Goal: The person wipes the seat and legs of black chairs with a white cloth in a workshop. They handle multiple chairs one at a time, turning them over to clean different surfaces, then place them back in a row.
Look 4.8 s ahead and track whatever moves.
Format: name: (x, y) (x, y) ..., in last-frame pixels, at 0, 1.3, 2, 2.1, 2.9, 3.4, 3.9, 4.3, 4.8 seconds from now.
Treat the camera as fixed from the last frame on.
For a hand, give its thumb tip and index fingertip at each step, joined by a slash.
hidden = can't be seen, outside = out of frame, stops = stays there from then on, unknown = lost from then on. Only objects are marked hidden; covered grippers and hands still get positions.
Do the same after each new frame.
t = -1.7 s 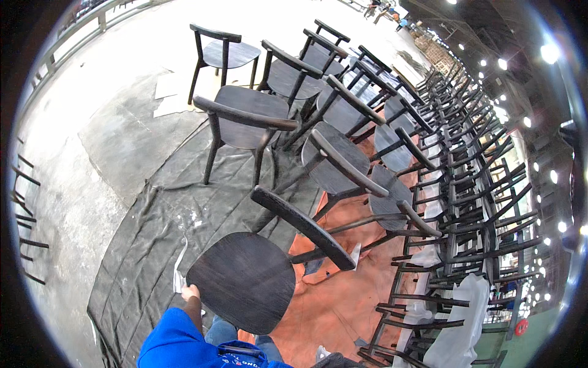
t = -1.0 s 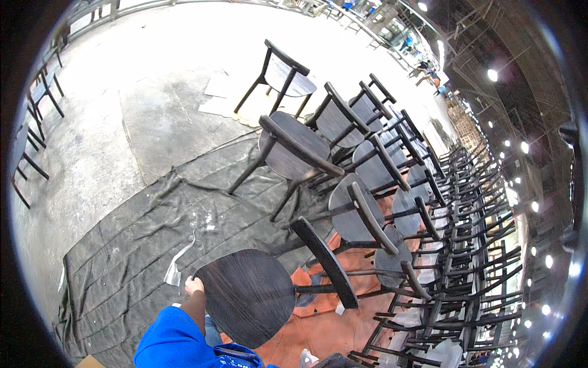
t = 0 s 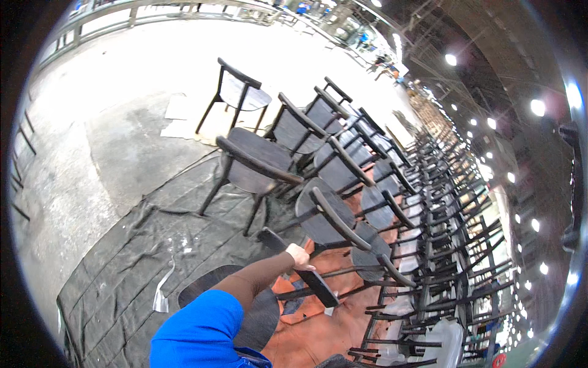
black wooden chair: (253, 308) (202, 351) (186, 358) (169, 361) (99, 309) (120, 158) (160, 97) (170, 92) (189, 87)
folded white cloth: hidden (285, 356) (277, 367) (262, 355) (136, 258) (167, 127) (196, 84) (199, 79) (245, 78)
left hand: (315, 271)/(298, 264) (212, 311)/(196, 298) (105, 295)/(114, 308) (84, 309)/(91, 325) unknown
right hand: (289, 353)/(287, 349) (289, 364)/(286, 356) outside/(277, 360) (269, 360)/(260, 352) (142, 250)/(126, 261) (178, 114)/(159, 121) (207, 79)/(194, 77) (209, 77)/(198, 76) (254, 79)/(250, 77)

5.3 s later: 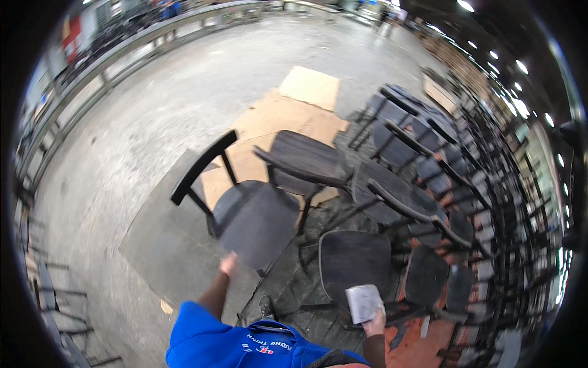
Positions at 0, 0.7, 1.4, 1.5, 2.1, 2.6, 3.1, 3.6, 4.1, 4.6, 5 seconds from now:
folded white cloth: (365, 303) outside outside outside (465, 367) (481, 343) (486, 335) (465, 331) hidden hidden hidden
left hand: (234, 249)/(238, 254) outside outside outside (474, 363)/(467, 367) (488, 346)/(483, 347) (498, 330)/(501, 324) (523, 299)/(523, 298) (545, 278)/(546, 271) (544, 287)/(543, 285) (544, 305)/(548, 300)
right hand: (375, 306)/(372, 298) outside outside outside (465, 365)/(462, 362) (481, 342)/(477, 338) (487, 335)/(484, 333) (466, 331)/(468, 326) (469, 329)/(472, 322) (473, 331)/(474, 326) (478, 340)/(478, 335)

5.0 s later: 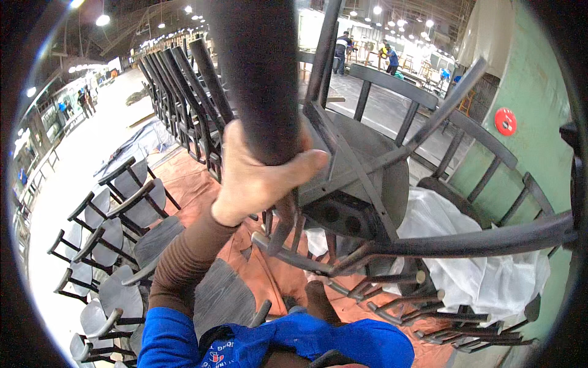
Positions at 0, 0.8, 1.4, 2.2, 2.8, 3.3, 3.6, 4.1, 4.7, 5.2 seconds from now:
black wooden chair: (349, 179) (406, 331) hidden hidden hidden hidden hidden hidden hidden hidden
folded white cloth: hidden hidden hidden (393, 355) (420, 347) outside outside outside outside outside
right hand: (356, 274)/(347, 271) (409, 296)/(401, 298) (402, 332)/(395, 336) (391, 351)/(391, 354) (416, 345)/(412, 349) outside outside outside outside outside

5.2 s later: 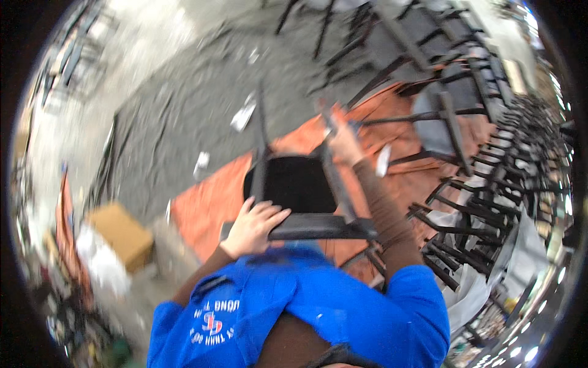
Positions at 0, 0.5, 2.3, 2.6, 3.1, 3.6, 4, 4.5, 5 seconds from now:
black wooden chair: (292, 186) (272, 188) (266, 185) (267, 181) (272, 179) (272, 180) (270, 183) (267, 185) (272, 183)
folded white cloth: (328, 120) (287, 167) (306, 168) (308, 168) (284, 162) (298, 168) (305, 167) (289, 169) (295, 168)
left hand: (272, 237)/(288, 212) (255, 256)/(258, 222) (256, 257)/(264, 225) (252, 253)/(261, 219) stops
right hand: (324, 133)/(321, 113) (299, 174)/(282, 161) (306, 177)/(294, 164) (307, 174)/(298, 161) (300, 172)/(291, 159) (302, 173)/(288, 163) (303, 171)/(289, 163) (302, 172)/(287, 165) (307, 176)/(295, 160)

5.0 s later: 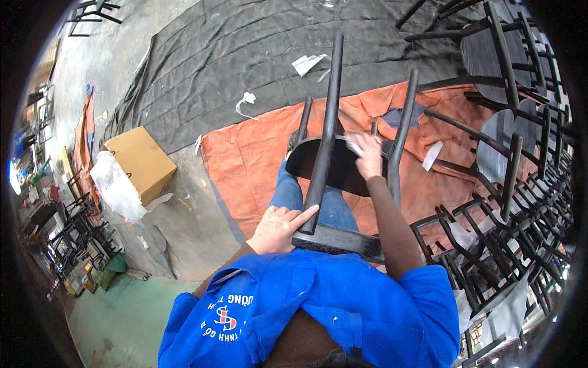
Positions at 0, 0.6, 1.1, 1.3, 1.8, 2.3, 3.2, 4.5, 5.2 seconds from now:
black wooden chair: (338, 167) (334, 171) (324, 183) (317, 181) (341, 172) (382, 167) (316, 166) (277, 166) (281, 152)
folded white cloth: (356, 145) (351, 141) (354, 135) (357, 130) (423, 119) (453, 139) (407, 127) (334, 140) (309, 128)
left hand: (298, 240)/(315, 206) (298, 236)/(317, 202) (300, 217)/(320, 195) (305, 208)/(323, 189) (311, 190)/(330, 172) (340, 165)/(366, 141) (316, 131)/(342, 105) (245, 220)/(250, 205) (246, 224)/(250, 205)
right hand: (366, 157)/(360, 137) (363, 152)/(350, 137) (357, 146)/(347, 127) (363, 139)/(350, 122) (421, 130)/(417, 121) (447, 140)/(450, 131) (396, 139)/(396, 122) (334, 141)/(322, 116) (320, 141)/(311, 120)

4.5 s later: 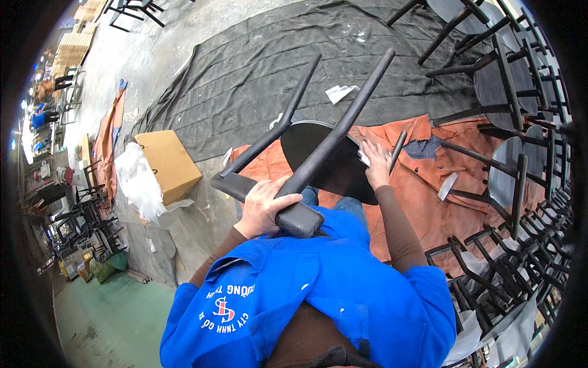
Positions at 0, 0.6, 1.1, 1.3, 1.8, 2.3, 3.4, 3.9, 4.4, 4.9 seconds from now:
black wooden chair: (326, 164) (330, 153) (343, 150) (343, 149) (345, 151) (342, 151) (334, 152) (330, 148) (330, 144) (329, 138)
folded white cloth: (366, 157) (346, 144) (359, 159) (378, 178) (364, 160) (357, 160) (373, 188) (371, 176) (364, 175) (355, 157)
left hand: (289, 211)/(299, 195) (291, 213)/(299, 195) (283, 203)/(288, 188) (280, 201)/(285, 188) (277, 204)/(276, 186) (271, 200)/(268, 182) (244, 189)/(247, 176) (246, 195)/(247, 176) (246, 187)/(252, 166) (252, 180)/(261, 159)
right hand: (365, 159)/(357, 136) (354, 157)/(348, 137) (361, 170)/(367, 151) (373, 182)/(382, 165) (364, 171)/(371, 158) (362, 174)/(368, 159) (373, 191)/(379, 174) (367, 181)/(374, 161) (361, 178)/(366, 157) (357, 161)/(358, 141)

